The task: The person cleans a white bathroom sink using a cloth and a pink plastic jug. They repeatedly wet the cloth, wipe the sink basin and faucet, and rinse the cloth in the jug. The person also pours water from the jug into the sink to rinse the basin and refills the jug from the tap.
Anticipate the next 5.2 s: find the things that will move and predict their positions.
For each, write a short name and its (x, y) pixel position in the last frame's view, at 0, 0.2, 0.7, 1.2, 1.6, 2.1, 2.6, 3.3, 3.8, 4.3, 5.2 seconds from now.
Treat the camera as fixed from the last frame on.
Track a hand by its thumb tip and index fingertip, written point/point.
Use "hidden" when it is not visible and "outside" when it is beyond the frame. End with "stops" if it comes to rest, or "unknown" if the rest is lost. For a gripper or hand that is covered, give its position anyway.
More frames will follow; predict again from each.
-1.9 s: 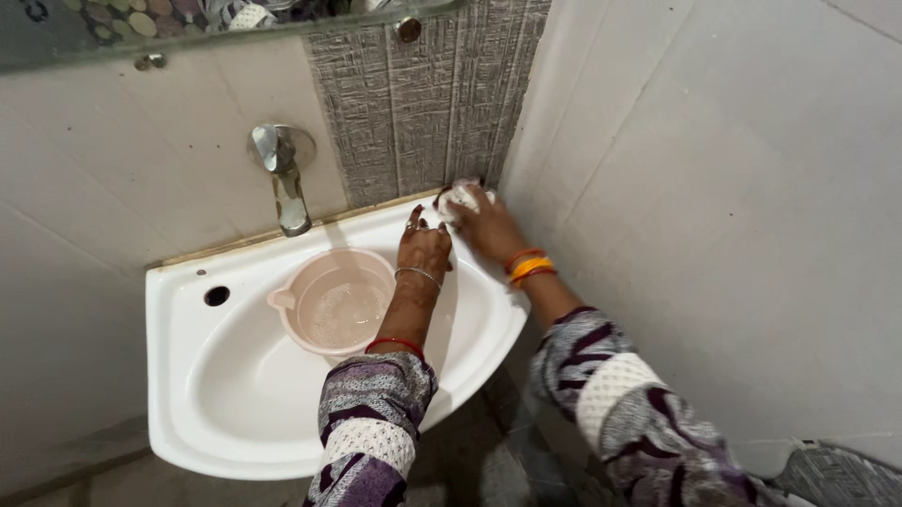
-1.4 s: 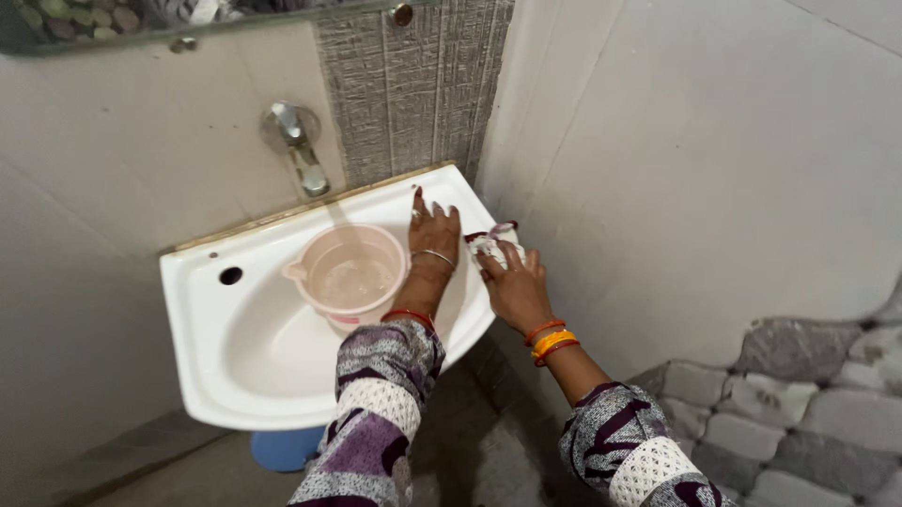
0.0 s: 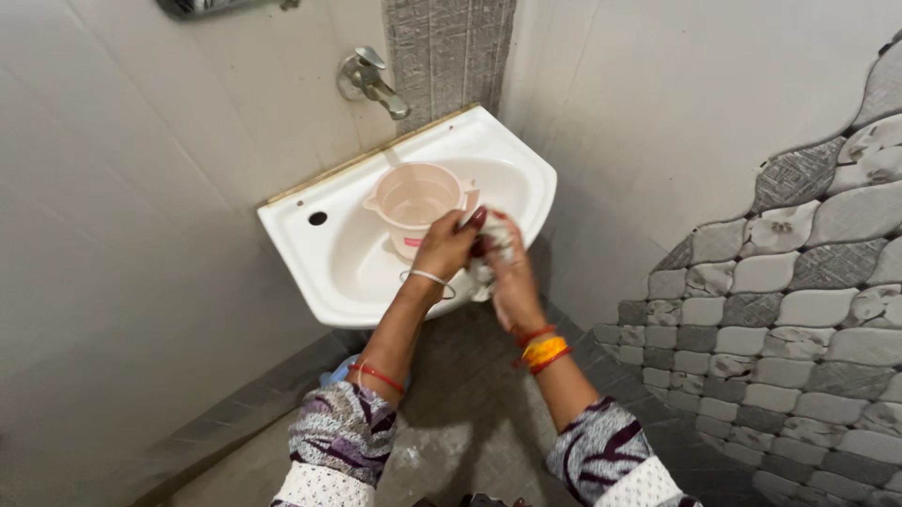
white and maroon cloth: (489, 253) (561, 208) (557, 169) (563, 207) (519, 271) (367, 328) (193, 300) (289, 210) (314, 281) (428, 307) (445, 287)
left hand: (479, 219)/(474, 223) (511, 230)/(492, 221) (464, 251)/(453, 276) (465, 251)/(458, 275) (445, 253)/(451, 269) (232, 275)/(272, 295) (185, 310)/(214, 307) (226, 330)/(242, 314) (244, 309)/(256, 300) (337, 277)/(335, 274) (349, 277)/(345, 267)
right hand: (485, 245)/(493, 211) (562, 205)/(567, 181) (543, 169)/(553, 169) (535, 217)/(566, 202) (483, 273)/(519, 255) (328, 306)/(375, 312) (189, 310)/(188, 281) (270, 236)/(258, 216) (309, 312)/(311, 290) (452, 333)/(446, 327) (441, 295)/(442, 282)

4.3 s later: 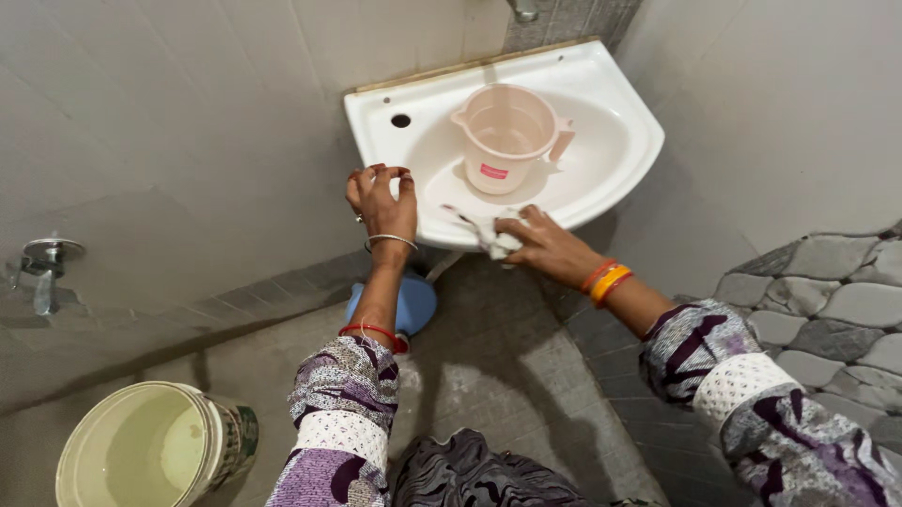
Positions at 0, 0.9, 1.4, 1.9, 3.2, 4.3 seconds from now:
pink plastic jug: (505, 137) (505, 137) (505, 137) (505, 137) (357, 75) (368, 72)
white and maroon cloth: (492, 234) (511, 220) (414, 77) (400, 188) (472, 47) (579, 72)
left hand: (408, 181)/(406, 177) (421, 184)/(419, 173) (350, 162)/(340, 139) (396, 116)/(397, 97) (347, 124)/(353, 124) (378, 124)/(374, 113)
right hand: (511, 266)/(505, 259) (505, 227)/(508, 215) (411, 103)/(427, 66) (416, 219)/(388, 192) (478, 71)/(474, 37) (558, 102)/(567, 69)

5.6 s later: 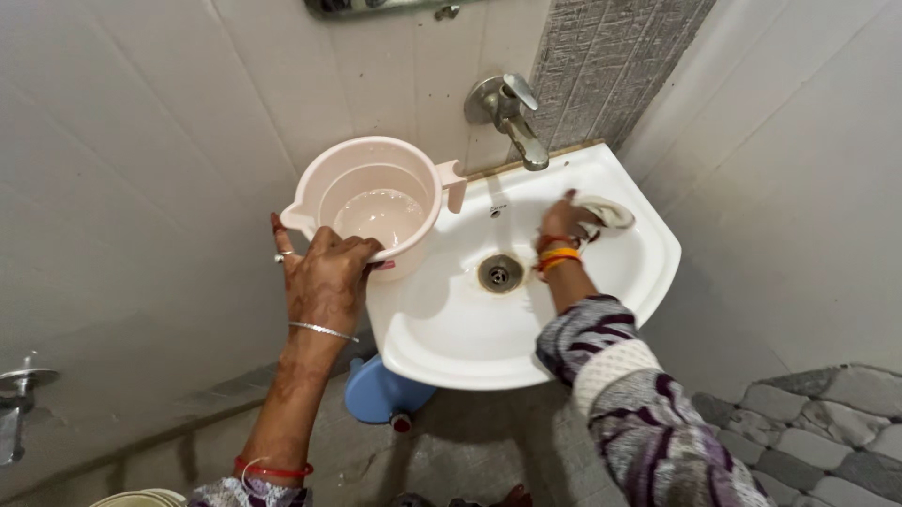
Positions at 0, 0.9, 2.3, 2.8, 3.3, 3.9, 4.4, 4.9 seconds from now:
pink plastic jug: (372, 206) (375, 205) (370, 209) (257, 250) (244, 263) (289, 241) (291, 252) (364, 247)
white and maroon cloth: (600, 215) (602, 273) (536, 258) (403, 306) (405, 237) (512, 362) (604, 168) (568, 169)
left hand: (376, 264)/(381, 254) (378, 259)/(385, 254) (372, 261)/(379, 259) (278, 304)/(286, 295) (266, 326)/(273, 311) (305, 304)/(307, 294) (306, 312)/(315, 300) (351, 323)/(366, 308)
right hand: (572, 194)/(593, 223) (605, 271)/(590, 271) (557, 269)/(550, 254) (422, 303)/(436, 281) (372, 266)/(361, 248) (518, 364)/(529, 378) (554, 198)/(548, 191) (562, 194)/(561, 162)

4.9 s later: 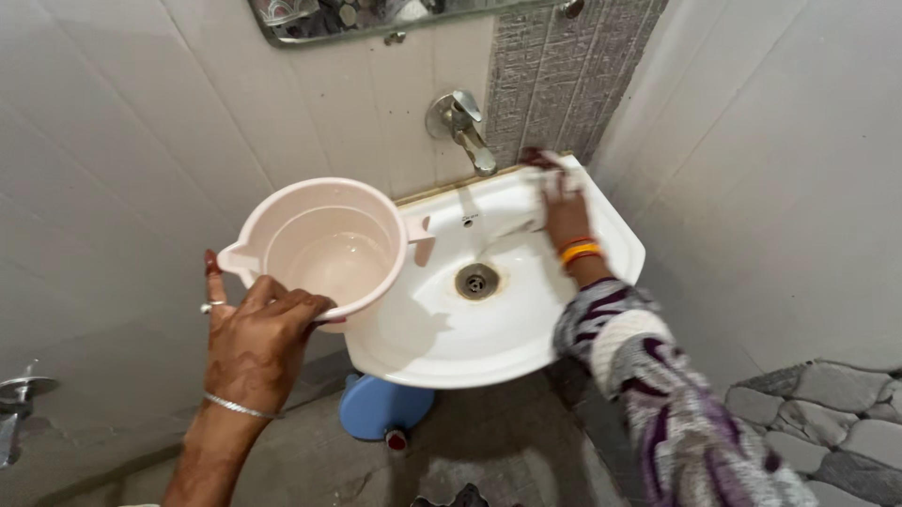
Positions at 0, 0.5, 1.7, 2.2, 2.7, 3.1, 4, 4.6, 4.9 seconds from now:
pink plastic jug: (327, 251) (447, 223) (393, 230) (402, 231) (430, 226) (426, 213) (619, 156) (602, 136) (598, 137)
white and maroon cloth: (547, 183) (553, 310) (586, 260) (580, 263) (578, 272) (578, 277) (612, 276) stops
left hand: (321, 324)/(334, 310) (430, 278)/(443, 271) (430, 275)/(435, 270) (448, 279)/(448, 271) (474, 289)/(481, 271) (472, 278)/(472, 267) (608, 203)/(626, 188) (590, 180)/(598, 168) (582, 178)/(604, 151)
right hand: (542, 207)/(539, 176) (577, 310)/(563, 297) (621, 276)/(603, 257) (615, 276)/(602, 256) (610, 278)/(600, 258) (610, 279)/(600, 259) (636, 282)/(628, 263) stops

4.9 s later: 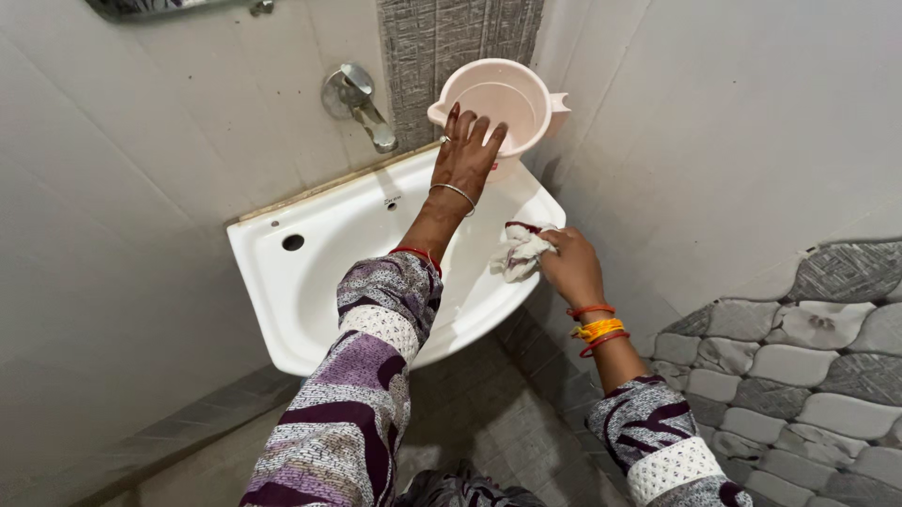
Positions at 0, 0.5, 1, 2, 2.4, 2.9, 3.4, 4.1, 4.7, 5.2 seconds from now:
white and maroon cloth: (523, 251) (457, 224) (402, 245) (377, 318) (497, 222) (438, 202) (526, 208) (396, 310) (384, 317) (374, 191)
left hand: (486, 156)/(503, 126) (441, 221)/(452, 215) (384, 254)/(384, 241) (320, 279)/(310, 247) (321, 276)/(309, 247) (321, 276)/(310, 247) (325, 280)/(316, 250) (309, 269)/(296, 245) (292, 266)/(275, 244) (275, 262)/(249, 248)
right hand: (549, 253)/(542, 233) (472, 241)/(475, 191) (413, 250)/(409, 219) (352, 353)/(348, 340) (470, 256)/(464, 239) (464, 233)/(427, 219) (508, 252)/(509, 231) (405, 286)/(397, 290) (372, 337)/(376, 307) (353, 202)/(372, 167)

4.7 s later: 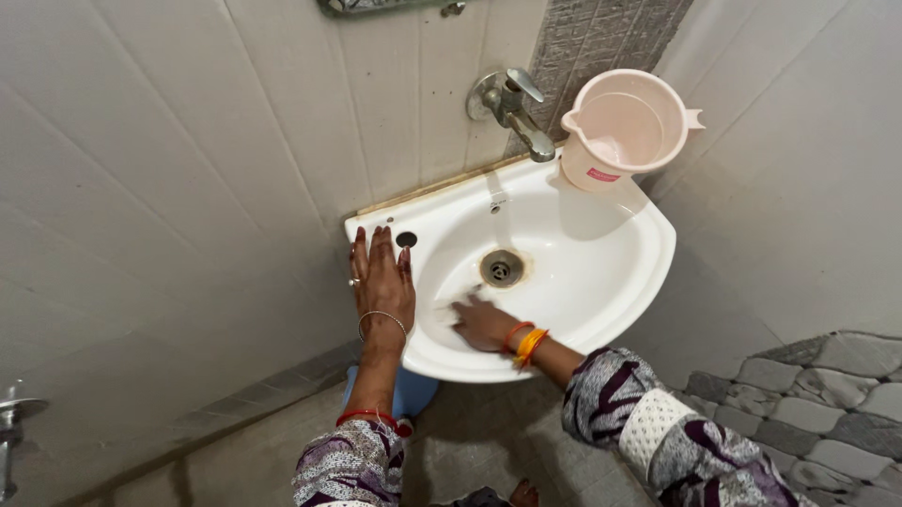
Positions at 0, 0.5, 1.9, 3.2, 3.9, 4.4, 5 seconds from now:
white and maroon cloth: (462, 307) (468, 180) (682, 243) (447, 266) (566, 273) (468, 226) (519, 281)
left hand: (404, 252)/(383, 227) (392, 247)/(358, 230) (419, 254)/(388, 236) (401, 256)/(370, 243) (421, 259)/(385, 242) (422, 261)/(383, 244) (432, 259)/(392, 235)
right hand: (451, 326)/(453, 297) (446, 190)/(468, 156) (646, 271)/(649, 269) (425, 281)/(441, 262) (551, 307)/(555, 290) (486, 249)/(471, 245) (507, 312)/(494, 277)

